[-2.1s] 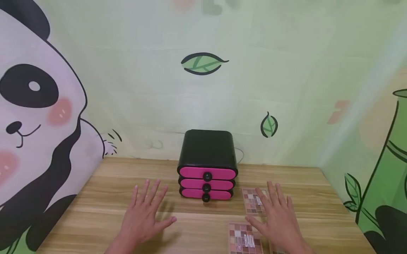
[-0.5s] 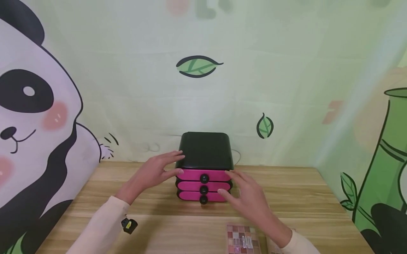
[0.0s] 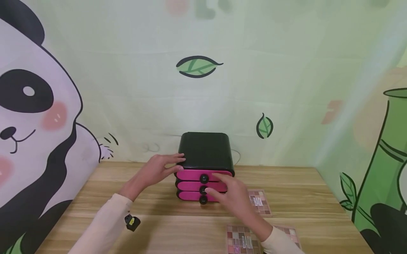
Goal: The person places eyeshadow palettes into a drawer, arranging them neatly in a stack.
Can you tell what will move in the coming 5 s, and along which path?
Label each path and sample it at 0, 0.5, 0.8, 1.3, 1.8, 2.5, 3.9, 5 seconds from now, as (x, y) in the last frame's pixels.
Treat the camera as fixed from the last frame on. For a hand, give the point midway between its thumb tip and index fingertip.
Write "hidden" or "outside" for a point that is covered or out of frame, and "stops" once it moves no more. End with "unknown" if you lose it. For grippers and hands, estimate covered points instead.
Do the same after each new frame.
pink drawer with black knob: (205, 175) (205, 175) (204, 175) (204, 176) (204, 183) (204, 195) (204, 214) (204, 216)
right hand: (206, 177) (202, 176) (201, 176) (202, 177) (201, 186) (202, 197) (201, 219) (247, 214)

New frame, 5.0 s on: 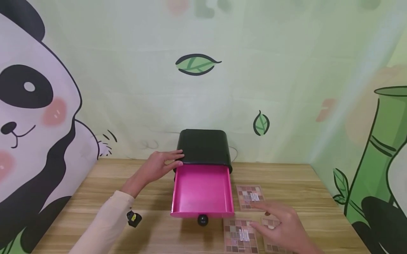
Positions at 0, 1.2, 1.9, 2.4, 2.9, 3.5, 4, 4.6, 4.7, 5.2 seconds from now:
square eyeshadow palette: (276, 235) (276, 235) (276, 235) (281, 234) (282, 224) (273, 203) (258, 185) (232, 177) (228, 177) (206, 182)
right hand: (244, 208) (275, 220) (274, 225) (276, 224) (279, 217) (271, 196) (259, 181) (234, 175) (229, 175) (208, 177)

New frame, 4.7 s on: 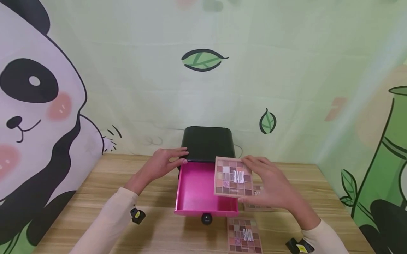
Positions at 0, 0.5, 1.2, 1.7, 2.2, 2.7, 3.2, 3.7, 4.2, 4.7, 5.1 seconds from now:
square eyeshadow palette: (233, 177) (211, 181) (202, 187) (199, 189) (200, 192) (200, 196) stops
right hand: (235, 174) (213, 176) (203, 181) (202, 183) (203, 183) (225, 167) (247, 174) (252, 184) (253, 188) (254, 191) (255, 192)

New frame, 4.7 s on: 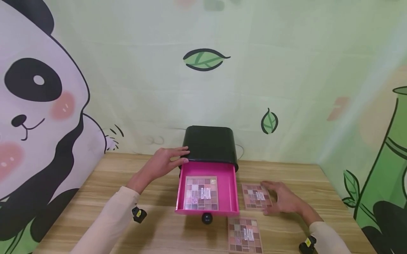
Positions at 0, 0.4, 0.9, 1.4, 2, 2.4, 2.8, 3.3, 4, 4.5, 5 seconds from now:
square eyeshadow palette: (257, 196) (257, 197) (258, 196) (263, 191) (266, 183) (261, 178) (250, 177) (233, 177) (209, 183) (202, 187) (202, 188)
right hand: (255, 191) (256, 192) (258, 190) (263, 186) (266, 179) (263, 175) (253, 174) (236, 174) (213, 179) (207, 181) (207, 182)

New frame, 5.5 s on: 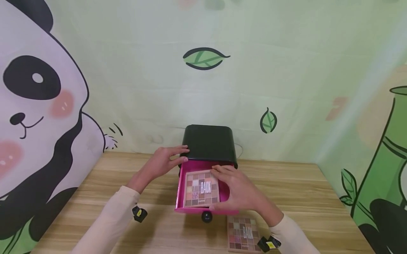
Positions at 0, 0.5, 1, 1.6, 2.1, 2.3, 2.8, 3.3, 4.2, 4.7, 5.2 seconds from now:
square eyeshadow palette: (244, 234) (244, 234) (244, 234) (244, 234) (244, 234) (244, 234) (244, 234) (245, 234) (253, 223) (264, 211) (264, 196)
right hand: (207, 183) (216, 176) (238, 184) (246, 204) (244, 219) (242, 221) (242, 224) (242, 225) (252, 215) (262, 205) (263, 191)

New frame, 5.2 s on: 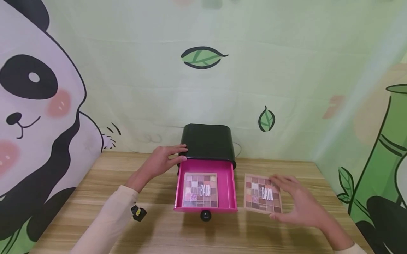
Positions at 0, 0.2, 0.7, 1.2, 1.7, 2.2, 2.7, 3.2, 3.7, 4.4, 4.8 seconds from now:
square eyeshadow palette: (263, 194) (259, 188) (245, 178) (223, 177) (205, 180) (201, 183) (201, 187) stops
right hand: (261, 190) (259, 184) (246, 175) (225, 173) (209, 176) (204, 178) (206, 179) (209, 189) (208, 210) (204, 216) (202, 214)

